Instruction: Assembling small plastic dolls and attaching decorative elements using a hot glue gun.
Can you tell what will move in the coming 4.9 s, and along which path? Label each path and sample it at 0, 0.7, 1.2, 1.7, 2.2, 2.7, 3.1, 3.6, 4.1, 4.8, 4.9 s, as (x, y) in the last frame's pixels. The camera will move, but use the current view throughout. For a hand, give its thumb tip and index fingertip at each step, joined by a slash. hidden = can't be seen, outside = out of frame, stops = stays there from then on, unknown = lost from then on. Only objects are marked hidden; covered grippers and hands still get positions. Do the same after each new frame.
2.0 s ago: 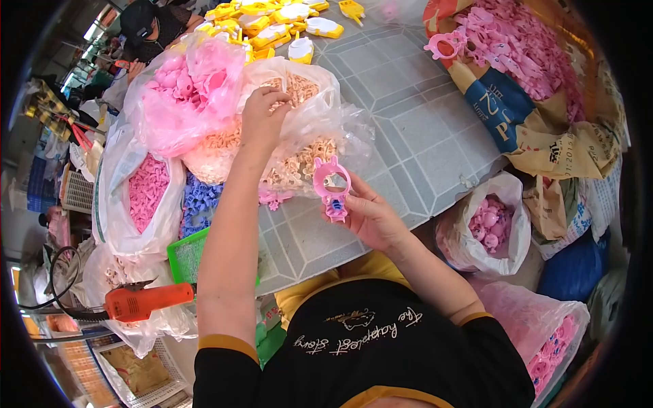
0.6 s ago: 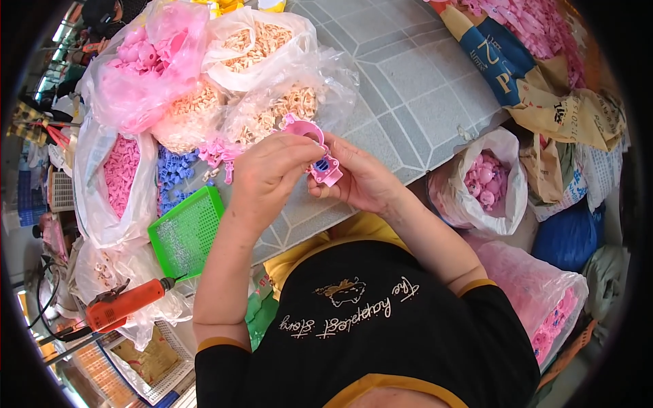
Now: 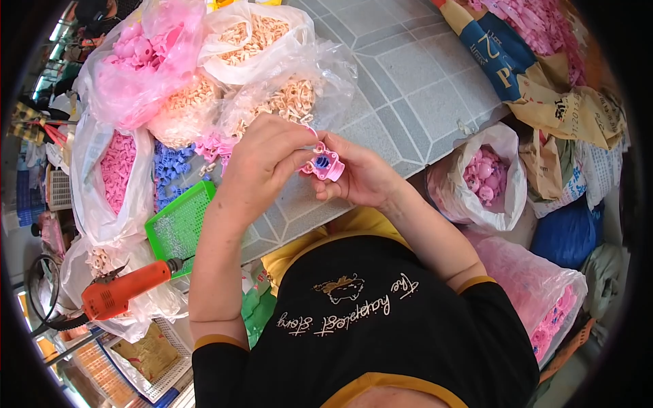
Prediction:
pink bunny-eared doll frame: (321, 159) (306, 151) (311, 149) (299, 146) (315, 159) (306, 163) (304, 218) (302, 234) (293, 208) (309, 155) (310, 154)
small pink plastic lever: hidden hidden hidden hidden hidden hidden (264, 179) (286, 197) (289, 176) (288, 212) (288, 212)
left hand: (305, 153)/(311, 140) (261, 141)/(263, 126) (237, 168)/(231, 148) (268, 182)/(275, 158) (190, 178)/(185, 165) (226, 165)/(218, 160) (258, 185)/(255, 168) (281, 202)/(285, 185) (246, 171)/(247, 159) (248, 162)/(239, 152) (258, 170)/(249, 157)
right hand: (333, 132)/(305, 141) (325, 140)/(300, 132) (327, 153)/(310, 125) (317, 149)/(296, 126) (310, 171)/(304, 139) (309, 181)/(306, 138) (322, 207)/(311, 196) (316, 220)/(306, 212) (317, 208)/(296, 195) (317, 168)/(306, 144) (318, 167)/(308, 144)

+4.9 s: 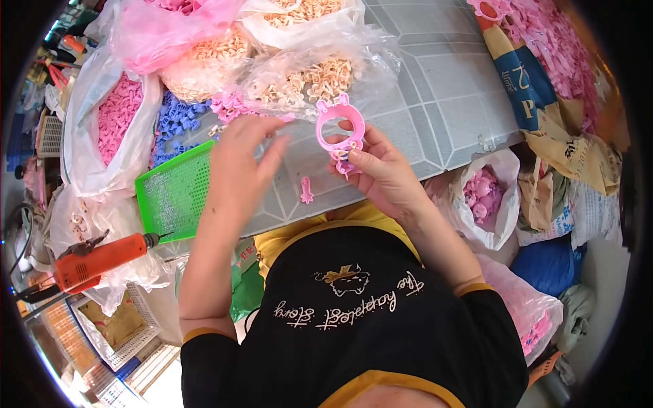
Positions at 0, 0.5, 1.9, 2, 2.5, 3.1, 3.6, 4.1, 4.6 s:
pink bunny-eared doll frame: (341, 135) (331, 138) (348, 135) (348, 139) (334, 211) (327, 224) (315, 173) (336, 161) (325, 158)
small pink plastic lever: (306, 190) hidden (292, 171) (288, 165) (334, 170) (334, 177) hidden hidden hidden
left hand: (281, 140)/(274, 124) (326, 170)/(330, 153) (299, 173)/(291, 166) (291, 165)/(286, 155) (316, 178)/(320, 163) (318, 182)/(325, 174) (278, 137)/(279, 122) (252, 130)/(248, 122) (262, 125)/(257, 115)
right hand: (350, 149)/(338, 124) (344, 154)/(337, 123) (348, 160)/(351, 128) (347, 164)/(351, 131) (350, 207)/(352, 195) (343, 209)/(344, 201) (329, 189)/(327, 158) (353, 166)/(332, 145) (347, 167)/(337, 140)

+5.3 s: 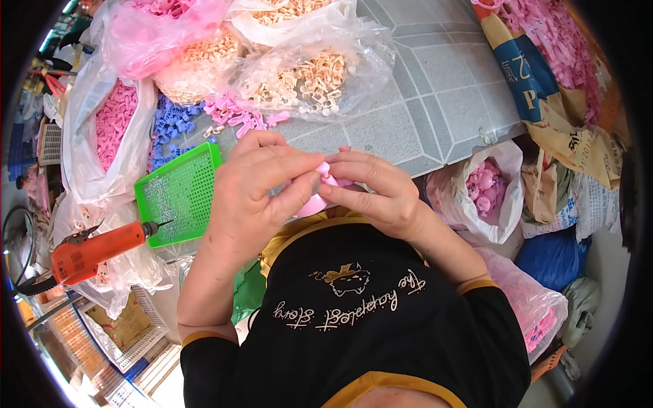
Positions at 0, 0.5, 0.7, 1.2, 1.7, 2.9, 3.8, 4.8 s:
pink bunny-eared doll frame: (314, 198) (320, 191) (320, 186) (322, 140) (273, 164) (252, 159) stops
orange electric screwdriver: (98, 251) (98, 251) (98, 251) (98, 251) (85, 260) (106, 231) (125, 247) (113, 217)
left hand: (309, 176)/(316, 159) (310, 181)/(318, 160) (306, 177)/(316, 154) (255, 291)/(251, 274) (121, 246)/(102, 198) (152, 189)/(133, 185) (197, 202)/(173, 193) (156, 180)/(136, 174)
right hand: (338, 198)/(322, 186) (336, 202)/(319, 183) (335, 198)/(320, 181) (325, 152)/(307, 130) (264, 150)/(253, 150) (244, 146)/(241, 144) stops

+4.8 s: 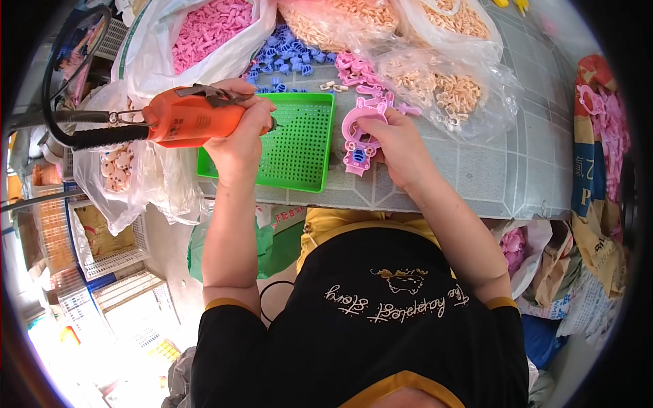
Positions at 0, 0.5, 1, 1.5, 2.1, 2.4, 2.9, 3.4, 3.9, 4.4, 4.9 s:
pink bunny-eared doll frame: (364, 133) (359, 134) (358, 127) (362, 119) (444, 154) (494, 156) (479, 148) (479, 149) (490, 150) stops
orange electric screwdriver: (199, 118) (181, 147) (252, 174) (273, 170) (158, 219) stops
small beige doll limb: hidden hidden hidden hidden hidden hidden hidden (451, 101) (320, 205) hidden hidden
left hand: (264, 104)/(244, 85) (264, 113)/(237, 95) (369, 161)/(355, 135) (374, 153)/(365, 123) (280, 134)/(261, 140) (427, 108)/(428, 95) (443, 112)/(446, 103) (449, 105)/(453, 95) (298, 207)/(299, 199) (158, 169)/(155, 165) (153, 170)/(151, 165)
right hand: (359, 118)/(355, 115) (359, 118)/(353, 116) (357, 122)/(351, 119) (360, 119)/(352, 115) (471, 158)/(442, 131) (527, 176)/(484, 130) (512, 160)/(475, 130) (509, 157)/(472, 129) (517, 161)/(487, 131) (520, 162)/(491, 129) (518, 166)/(484, 129)

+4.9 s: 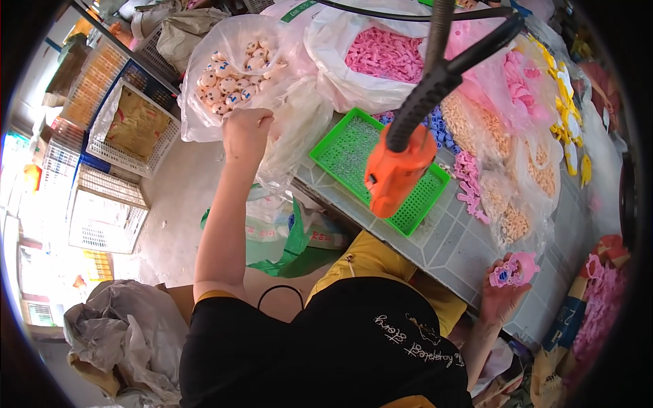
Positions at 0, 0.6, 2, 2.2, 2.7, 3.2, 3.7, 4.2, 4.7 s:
pink bunny-eared doll frame: (514, 270) (484, 261) (492, 227) (490, 231) (500, 241) (494, 236) (491, 235) (478, 230) (486, 246)
round doll head with painted face: hidden hidden hidden hidden hidden hidden (245, 84) (321, 256) (507, 229)
left hand: (271, 118)/(270, 113) (335, 210)/(338, 189) (481, 218)/(498, 208) (466, 133)/(471, 121) (434, 280)/(433, 270) (224, 87)/(221, 82) (251, 100)/(229, 73) (339, 255)/(310, 206) (490, 236)/(518, 215)
right hand: (528, 287)/(518, 255) (503, 263)/(485, 238) (513, 234)/(498, 211) (511, 238)/(491, 214) (522, 250)/(503, 221) (516, 245)/(496, 219) (513, 241)/(491, 217) (502, 233)/(482, 214) (509, 241)/(489, 215)

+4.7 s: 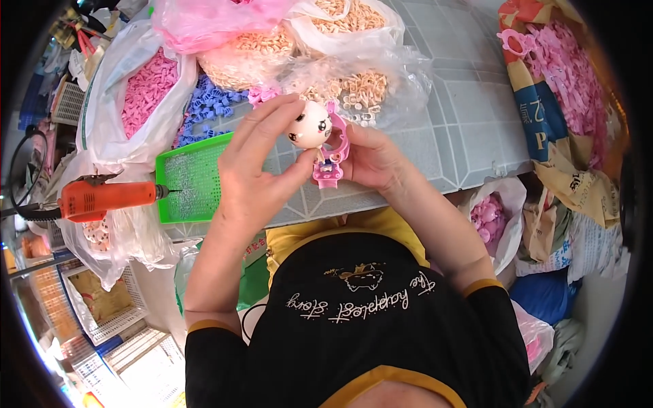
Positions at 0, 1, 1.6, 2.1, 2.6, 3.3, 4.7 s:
pink bunny-eared doll frame: (331, 149) (331, 149) (333, 140) (355, 133) (337, 123) (332, 121) (341, 122)
round doll head with painted face: (309, 124) (320, 135) (333, 128) (352, 117) (339, 110) (334, 107) (339, 111)
pink doll cover shell: hidden hidden hidden hidden hidden outside (313, 105)
left hand: (305, 148)/(298, 102) (312, 155)/(317, 114) (294, 142)/(293, 106) (343, 144)/(341, 103) (251, 4)/outside outside (291, 126)/(299, 116)
right hand: (349, 120)/(310, 118) (344, 118)/(307, 120) (360, 120)/(312, 114) (381, 114)/(337, 104) (369, 103)/(324, 100) (359, 109)/(327, 90) (362, 116)/(332, 92)

